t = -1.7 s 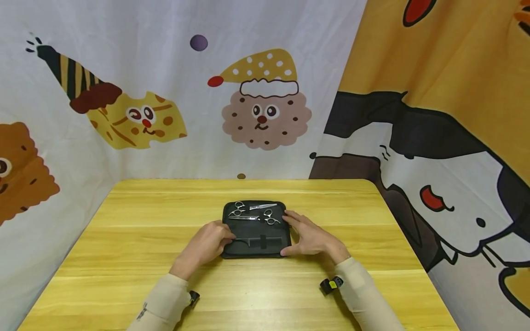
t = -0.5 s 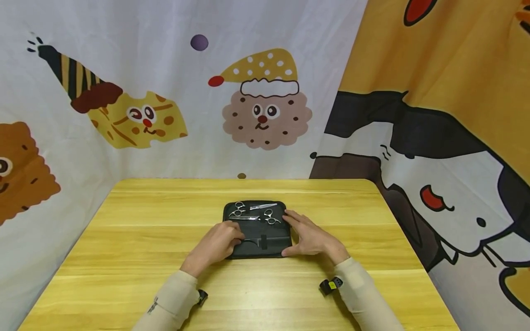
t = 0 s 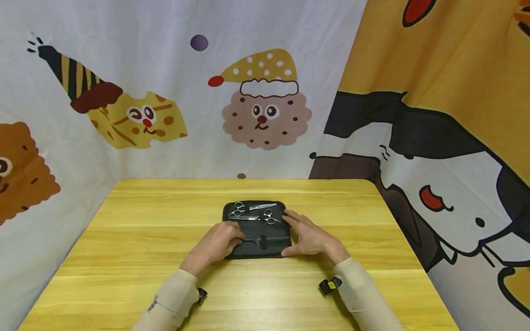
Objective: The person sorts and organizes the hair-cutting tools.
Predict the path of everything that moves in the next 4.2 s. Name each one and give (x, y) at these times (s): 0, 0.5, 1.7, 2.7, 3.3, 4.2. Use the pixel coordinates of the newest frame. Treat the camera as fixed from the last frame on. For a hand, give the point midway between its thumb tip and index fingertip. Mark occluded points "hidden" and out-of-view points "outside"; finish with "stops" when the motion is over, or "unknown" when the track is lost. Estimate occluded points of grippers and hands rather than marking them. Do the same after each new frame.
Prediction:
left hand: (243, 242) (237, 221) (228, 201) (225, 201) (223, 205) (221, 231)

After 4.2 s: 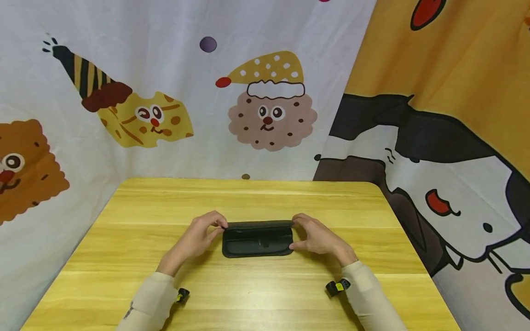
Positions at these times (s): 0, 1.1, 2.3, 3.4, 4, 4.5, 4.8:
left hand: (225, 231) (235, 242) (246, 240) stops
right hand: (291, 236) (293, 239) (295, 228) (296, 227) (301, 232) (302, 245) (300, 250)

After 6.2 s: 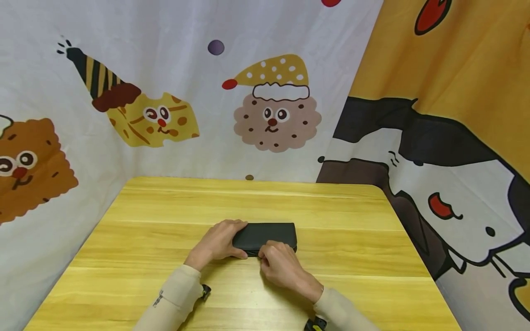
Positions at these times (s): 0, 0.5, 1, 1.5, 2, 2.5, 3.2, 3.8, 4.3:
right hand: (263, 260) (261, 258) (273, 239) (280, 238) stops

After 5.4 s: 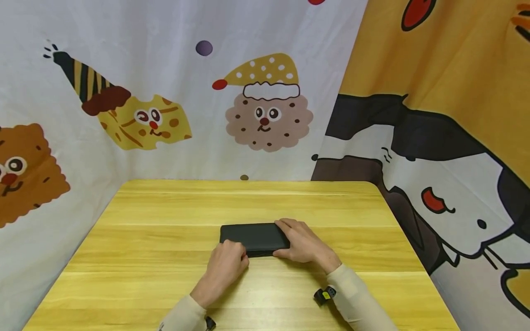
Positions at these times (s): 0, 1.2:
left hand: (241, 262) (216, 256)

